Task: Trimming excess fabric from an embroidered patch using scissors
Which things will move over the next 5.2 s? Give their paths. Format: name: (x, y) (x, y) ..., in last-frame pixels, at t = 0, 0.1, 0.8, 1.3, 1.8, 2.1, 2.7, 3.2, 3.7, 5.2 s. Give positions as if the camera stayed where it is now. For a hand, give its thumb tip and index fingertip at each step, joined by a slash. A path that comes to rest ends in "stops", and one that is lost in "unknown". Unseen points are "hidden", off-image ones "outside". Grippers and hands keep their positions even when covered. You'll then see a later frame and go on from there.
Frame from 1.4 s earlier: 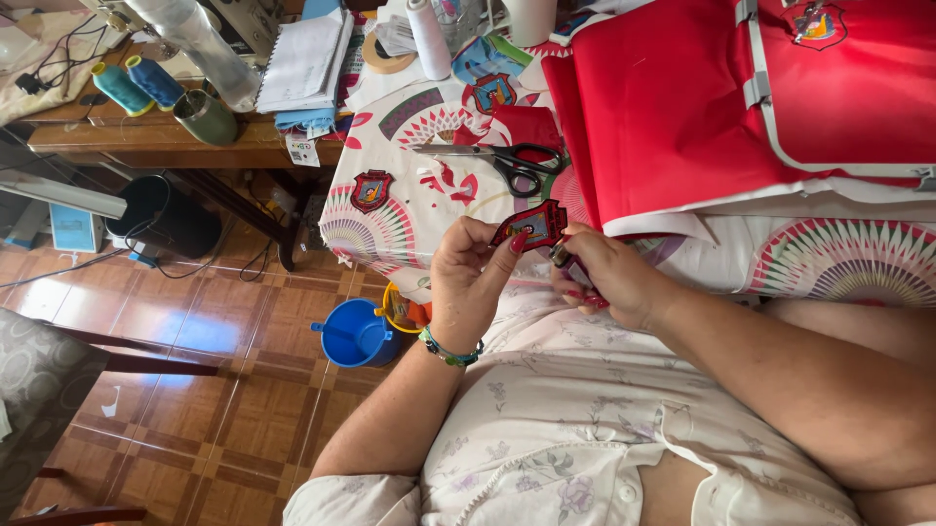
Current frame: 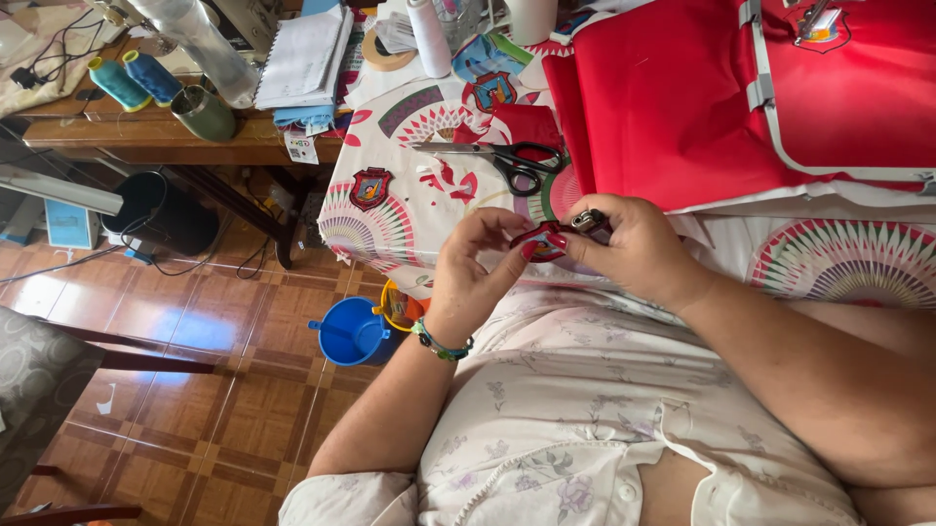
red shield-shaped embroidered patch: (541, 243) (543, 244) (527, 215) (524, 217) (534, 219) (532, 219) (528, 220) (532, 227) (537, 232) (540, 258)
dark red lighter: (591, 224) (592, 220) (570, 273) (573, 272) (558, 275) (564, 271) (569, 267) (576, 261) (580, 257) (575, 245)
left hand: (540, 246)/(519, 221) (537, 244)/(530, 229) (513, 227)/(501, 235) (515, 225)/(502, 235) (526, 228)/(512, 237) (522, 227)/(508, 236) (516, 230)/(499, 237) (519, 236)/(501, 242) (521, 241)/(504, 244) (534, 244)/(535, 228)
right hand: (552, 245)/(560, 222) (550, 238)/(559, 219) (552, 243)/(548, 262) (549, 243)/(549, 255) (546, 246)/(530, 257) (554, 241)/(530, 243) (557, 238)/(545, 244) (564, 229)/(558, 238) (571, 230)/(562, 232) (558, 274)/(557, 252)

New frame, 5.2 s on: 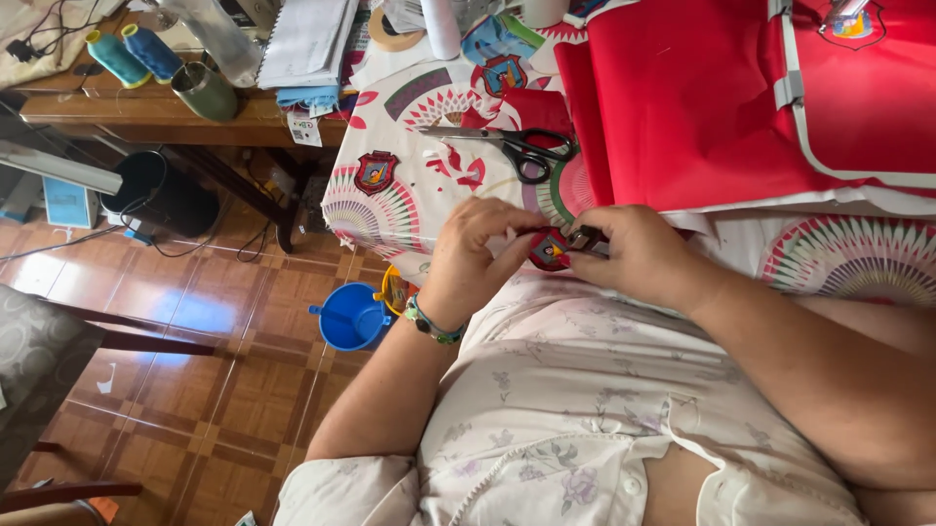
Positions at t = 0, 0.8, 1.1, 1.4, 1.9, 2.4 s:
red shield-shaped embroidered patch: (550, 250) (560, 220) (554, 216) stops
dark red lighter: (585, 238) (574, 273) (574, 266) (579, 267) (563, 273) (566, 271)
left hand: (546, 235)/(547, 219) (534, 228)/(520, 222) (526, 225)/(512, 220) stops
right hand: (567, 267)/(567, 245) (559, 243)/(572, 285) (557, 224)/(559, 275) (563, 234)/(569, 273) (561, 247)/(542, 259) (564, 242)/(541, 261)

